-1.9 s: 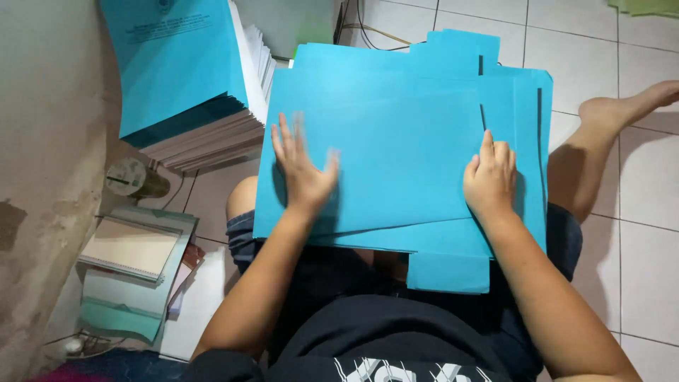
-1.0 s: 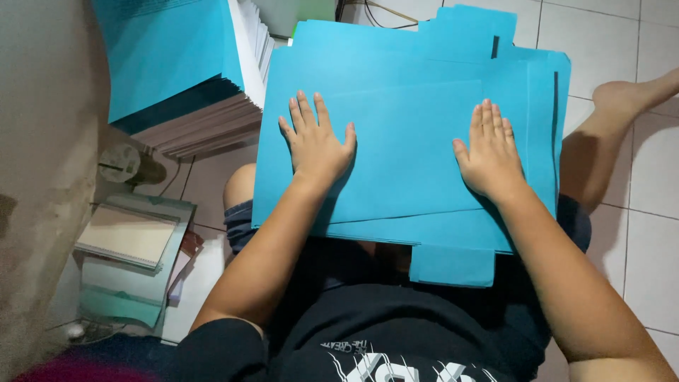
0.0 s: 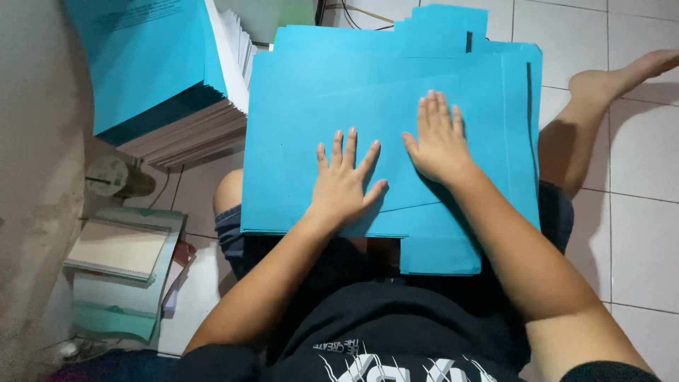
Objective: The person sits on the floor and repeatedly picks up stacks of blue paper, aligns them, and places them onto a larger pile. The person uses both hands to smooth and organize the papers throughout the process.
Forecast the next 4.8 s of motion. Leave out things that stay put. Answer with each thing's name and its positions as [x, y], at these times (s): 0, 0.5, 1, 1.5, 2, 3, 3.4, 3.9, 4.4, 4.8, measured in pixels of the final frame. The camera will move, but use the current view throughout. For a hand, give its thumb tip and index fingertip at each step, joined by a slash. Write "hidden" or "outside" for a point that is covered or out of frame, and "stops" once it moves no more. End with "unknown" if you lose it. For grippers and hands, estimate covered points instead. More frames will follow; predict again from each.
blue paper folder: [376, 146] [383, 148] [383, 172] [396, 212] [217, 81] [136, 51] [132, 56] stops
left hand: [387, 184]/[375, 143] [363, 216]/[354, 173] [362, 250]/[347, 185] [307, 225]/[334, 213] [176, 175]/[175, 199] [117, 124]/[92, 108] [115, 126]/[94, 110] [115, 125]/[91, 110] [114, 124]/[100, 111] [113, 122]/[94, 108]
right hand: [403, 137]/[423, 103] [432, 111]/[448, 83] [422, 121]/[442, 115] [445, 131]/[441, 140] [337, 152]/[325, 134] [201, 61]/[209, 47] [207, 65]/[207, 68] [212, 58]/[208, 45] [184, 92]/[187, 57] [194, 95]/[194, 58]

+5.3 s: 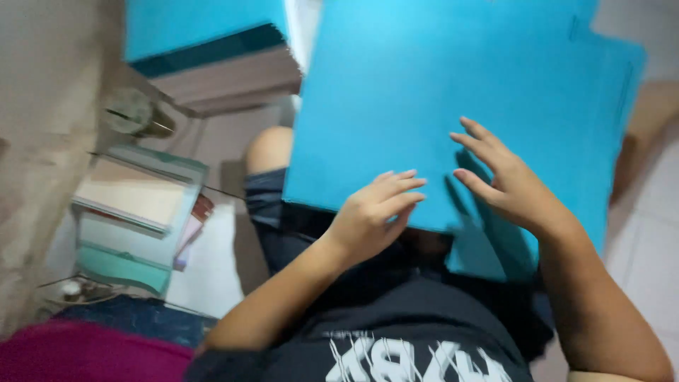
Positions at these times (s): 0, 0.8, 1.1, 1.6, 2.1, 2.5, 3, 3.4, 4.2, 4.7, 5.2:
blue paper folder: [456, 111] [452, 131] [454, 130] [453, 122] [452, 114] [451, 116] [451, 121] [447, 116] [415, 104] [405, 99] [404, 96]
left hand: [411, 205]/[423, 199] [447, 259]/[492, 202] [479, 243]/[484, 213] [474, 225]/[491, 173] [479, 233]/[488, 200] [476, 240]/[485, 200] [474, 231]/[489, 207] [477, 217]/[509, 210] [468, 218]/[504, 200] [484, 230]/[525, 214] [484, 231]/[515, 220]
right hand: [458, 175]/[451, 138] [513, 280]/[515, 248] [532, 231]/[534, 237] [517, 228]/[535, 199] [508, 206]/[556, 181] [507, 201]/[553, 172] [492, 237]/[511, 189] [521, 227]/[512, 200] [570, 227]/[600, 199] [520, 193]/[540, 157] [509, 189]/[537, 155]

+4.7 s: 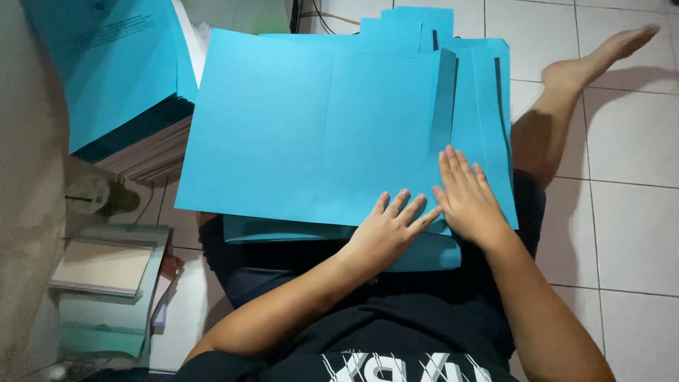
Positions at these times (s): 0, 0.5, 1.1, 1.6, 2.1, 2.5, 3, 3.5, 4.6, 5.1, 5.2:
blue paper folder: [324, 133] [322, 132] [324, 134] [326, 133] [319, 145] [426, 196] [364, 142] [363, 148] stops
left hand: [407, 231]/[434, 209] [409, 232]/[431, 216] [408, 231]/[431, 213] [409, 233]/[431, 209] [422, 218]/[430, 219] [353, 322]/[372, 307] [274, 126]/[269, 119] [381, 200]/[363, 153] [333, 138]/[307, 108] [341, 139]/[312, 106] [334, 138]/[312, 106]
right hand: [434, 190]/[441, 155] [425, 189]/[440, 154] [424, 142]/[442, 111] [428, 87]/[443, 59] [518, 136]/[517, 120] [533, 157]/[546, 127] [448, 136]/[463, 99] [401, 159]/[399, 129] [440, 157]/[448, 125] [355, 119]/[362, 87] [335, 129]/[330, 98]

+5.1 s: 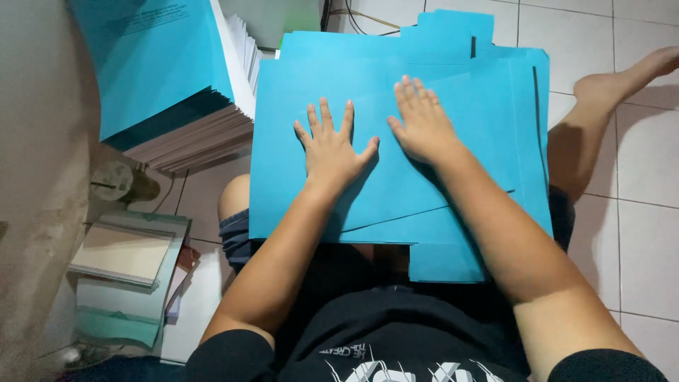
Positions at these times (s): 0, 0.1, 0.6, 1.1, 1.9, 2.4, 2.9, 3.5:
blue paper folder: [403, 151] [401, 151] [397, 152] [399, 153] [395, 154] [423, 155] [234, 71] [122, 41]
left hand: [376, 141]/[348, 105] [368, 139]/[348, 106] [355, 220]/[335, 186] [385, 130]/[370, 96] [358, 212]/[349, 178] [346, 240]/[338, 191] [182, 210]/[220, 218] [102, 112]/[80, 97]
right hand: [388, 121]/[397, 89] [367, 130]/[365, 98] [448, 170]/[475, 135] [387, 124]/[405, 89] [464, 175]/[476, 151] [528, 137]/[519, 121] [335, 151]/[332, 89] [203, 53]/[194, 26]

